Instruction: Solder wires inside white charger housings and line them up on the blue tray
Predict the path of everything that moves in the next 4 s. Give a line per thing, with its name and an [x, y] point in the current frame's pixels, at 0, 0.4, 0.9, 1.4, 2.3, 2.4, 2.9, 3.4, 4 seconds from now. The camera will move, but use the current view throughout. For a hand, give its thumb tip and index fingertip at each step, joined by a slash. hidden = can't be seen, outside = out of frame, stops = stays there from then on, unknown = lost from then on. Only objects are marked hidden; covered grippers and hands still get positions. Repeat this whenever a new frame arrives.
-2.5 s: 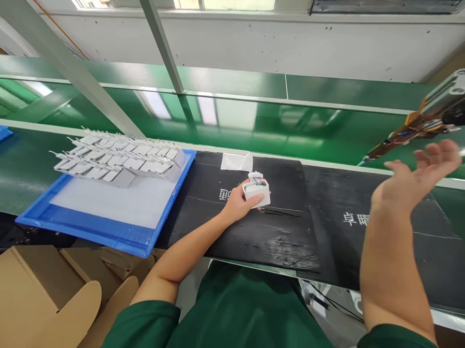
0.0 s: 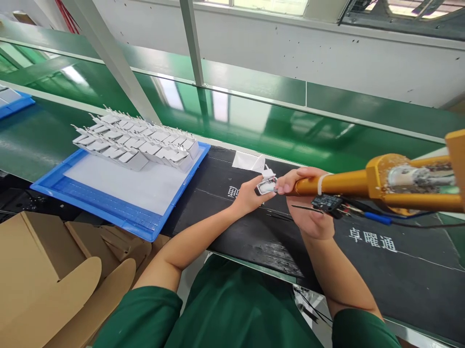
white charger housing: [267, 186] [263, 188] [260, 189] [258, 188] [260, 187] [260, 188] [257, 192] [240, 171] [190, 149]
orange and silver dispensing tool: hidden [408, 175] [427, 176] [424, 176] [423, 175] [422, 176] [420, 175] [422, 164] hidden
left hand: [275, 194]/[271, 183] [270, 188]/[268, 182] [267, 187]/[262, 188] [264, 195]/[264, 185] [264, 190]/[269, 180] [265, 191]/[267, 183] [260, 198]/[259, 186] [238, 155]/[246, 163] [175, 138]/[190, 139]

